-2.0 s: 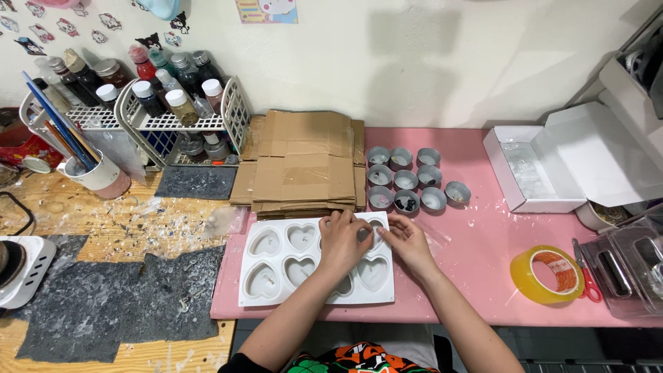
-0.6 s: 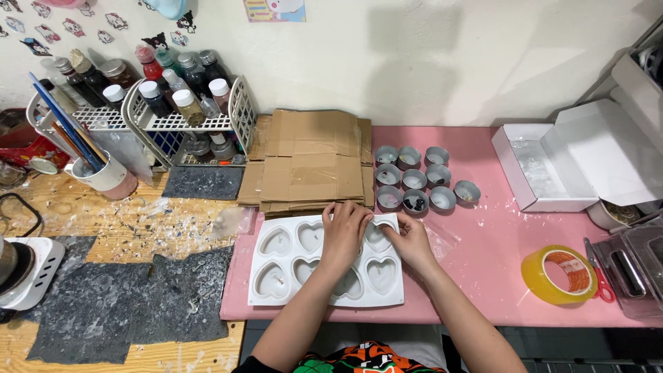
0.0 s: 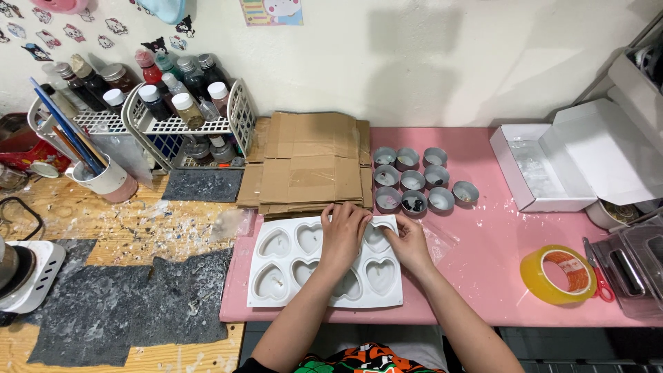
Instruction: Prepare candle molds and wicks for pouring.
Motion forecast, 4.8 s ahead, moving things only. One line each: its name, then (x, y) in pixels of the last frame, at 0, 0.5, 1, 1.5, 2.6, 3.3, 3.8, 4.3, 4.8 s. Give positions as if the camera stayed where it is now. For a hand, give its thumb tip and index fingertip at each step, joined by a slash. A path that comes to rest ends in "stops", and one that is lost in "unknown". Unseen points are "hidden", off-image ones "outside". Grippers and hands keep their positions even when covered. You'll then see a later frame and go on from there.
left hand: (371, 219)/(369, 216) (369, 219)/(367, 216) (369, 218)/(367, 215) (365, 213)/(364, 211) (363, 213)/(362, 209) (320, 257)/(310, 238) (322, 260)/(311, 244) (321, 261)/(312, 244) (305, 290)/(303, 275)
right hand: (382, 228)/(380, 220) (380, 231)/(380, 222) (381, 232)/(381, 221) (383, 264)/(379, 226) (388, 257)/(385, 245) (362, 254)/(364, 226) (350, 259)/(348, 237) (347, 261)/(346, 243) (338, 271)/(328, 251)

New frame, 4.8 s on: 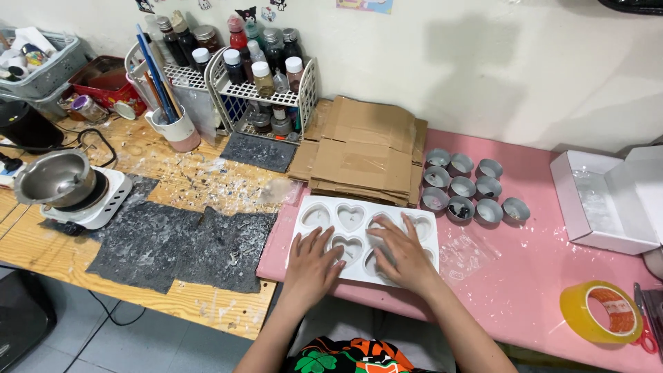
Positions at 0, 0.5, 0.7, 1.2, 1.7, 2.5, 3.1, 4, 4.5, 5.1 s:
left hand: (342, 264)/(342, 250) (349, 264)/(342, 243) (346, 262)/(342, 241) (339, 241)/(321, 218) (332, 238)/(321, 213) (333, 239)/(322, 214) (419, 243)/(419, 208) (420, 240)/(420, 201) (413, 235)/(420, 223) (410, 231)/(411, 225)
right hand: (376, 253)/(371, 232) (357, 264)/(353, 243) (358, 264)/(353, 243) (354, 266)/(347, 245) (354, 262)/(345, 244) (429, 232)/(434, 221) (428, 225)/(429, 218) (434, 223)/(436, 212) (432, 224)/(437, 212) (426, 231)/(424, 223)

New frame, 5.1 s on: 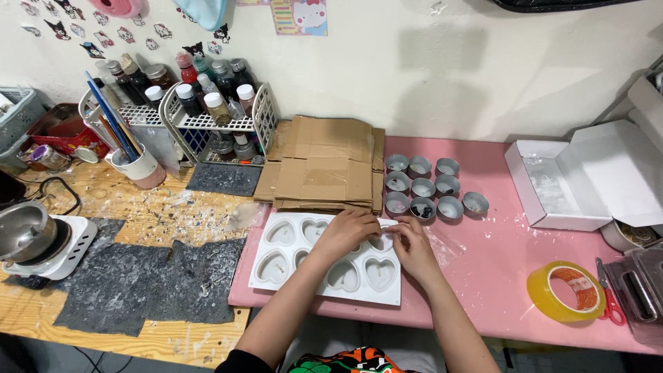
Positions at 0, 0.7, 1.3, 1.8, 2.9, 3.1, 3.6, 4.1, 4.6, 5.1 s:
white heart-shaped candle: (382, 239) (382, 236) (390, 234) (476, 254) (480, 266) stops
small clear plastic bag: (444, 249) (444, 249) (444, 249) (444, 249) (437, 248) (438, 256) (442, 258) (439, 259) (437, 262) (439, 257)
left hand: (375, 239)/(376, 233) (377, 225)/(377, 225) (380, 229)/(382, 225) (410, 267)/(413, 251) (431, 245)/(421, 207) (432, 242)/(433, 232) (436, 253)/(428, 230) (435, 253)/(425, 237) (433, 250)/(417, 232) (435, 249)/(415, 229)
right hand: (393, 237)/(390, 230) (395, 232)/(391, 225) (404, 233)/(400, 229) (493, 258)/(493, 253) (463, 239)/(463, 237) (467, 240)/(471, 234) (458, 250)/(471, 237) (454, 241)/(457, 229) (455, 243)/(455, 236) (463, 246)/(455, 235)

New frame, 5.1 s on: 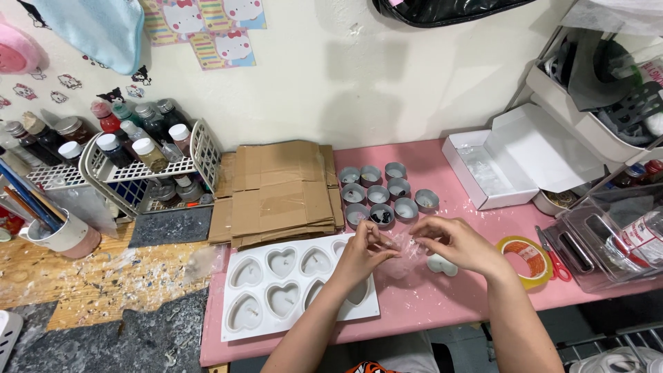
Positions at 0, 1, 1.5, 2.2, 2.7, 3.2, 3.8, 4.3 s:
left hand: (397, 252)/(375, 236) (401, 255)/(399, 233) (400, 257)/(400, 243) (398, 267)/(395, 259) (387, 264)/(396, 263) (395, 263)/(394, 255) stops
right hand: (421, 244)/(412, 235) (416, 261)/(404, 238) (418, 254)/(405, 239) (415, 252)/(408, 248) (415, 245)/(403, 244) (410, 248)/(405, 239) (409, 255)/(408, 250) (411, 259)/(403, 253)

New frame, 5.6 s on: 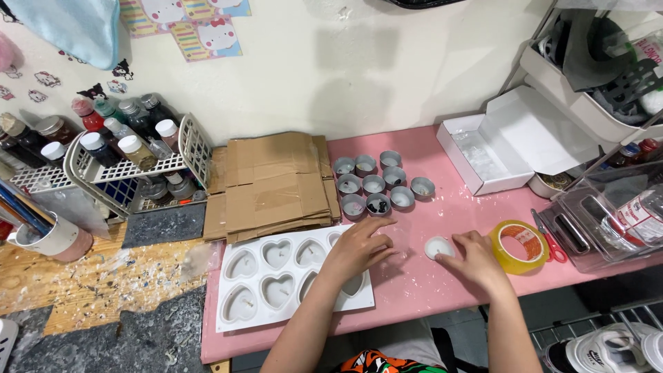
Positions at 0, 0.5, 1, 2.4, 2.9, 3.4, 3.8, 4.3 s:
white heart-shaped candle: (438, 249) (432, 253) (426, 260) (393, 238) (389, 249) (386, 251) (388, 256) (381, 253)
left hand: (395, 254)/(383, 245) (394, 254)/(382, 247) (395, 253)/(382, 243) (394, 254)/(384, 243) (392, 251)/(385, 242) (376, 227)/(376, 212) (369, 223)/(377, 218) (368, 228)/(378, 225)
right hand: (439, 260)/(455, 237) (437, 257)/(443, 246) (433, 265)/(439, 249) (398, 231)/(399, 220) (407, 243)/(399, 214) (406, 230)/(403, 223) (409, 231)/(400, 222) (417, 233)/(402, 227)

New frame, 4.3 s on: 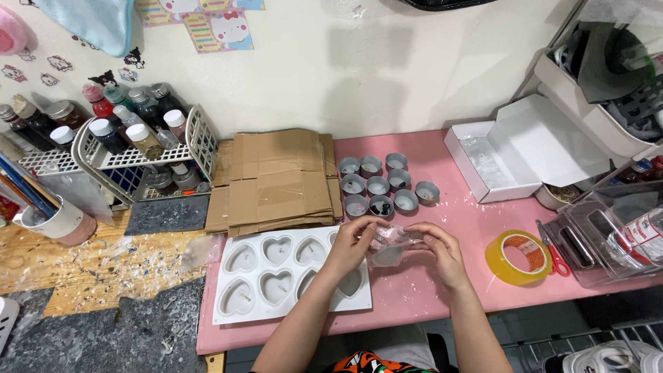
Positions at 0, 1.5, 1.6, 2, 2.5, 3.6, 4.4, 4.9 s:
white heart-shaped candle: (388, 253) (413, 259) (410, 260) (403, 271) (399, 267) hidden (399, 261) (399, 261)
small clear plastic bag: (392, 245) (410, 253) (408, 252) (401, 266) (393, 261) (391, 251) stops
left hand: (377, 227)/(386, 225) (390, 236)/(389, 220) (390, 237)/(390, 222) (387, 240)/(388, 225) (370, 313)/(375, 288) (343, 283)/(344, 262) (355, 285)/(338, 252) (356, 287)/(344, 251)
right hand: (425, 235)/(410, 229) (428, 266)/(426, 259) (428, 267)/(425, 263) (416, 276)/(421, 265) (407, 266)/(416, 256) (364, 272)/(377, 266) (366, 260)/(370, 251) (367, 258)/(370, 248)

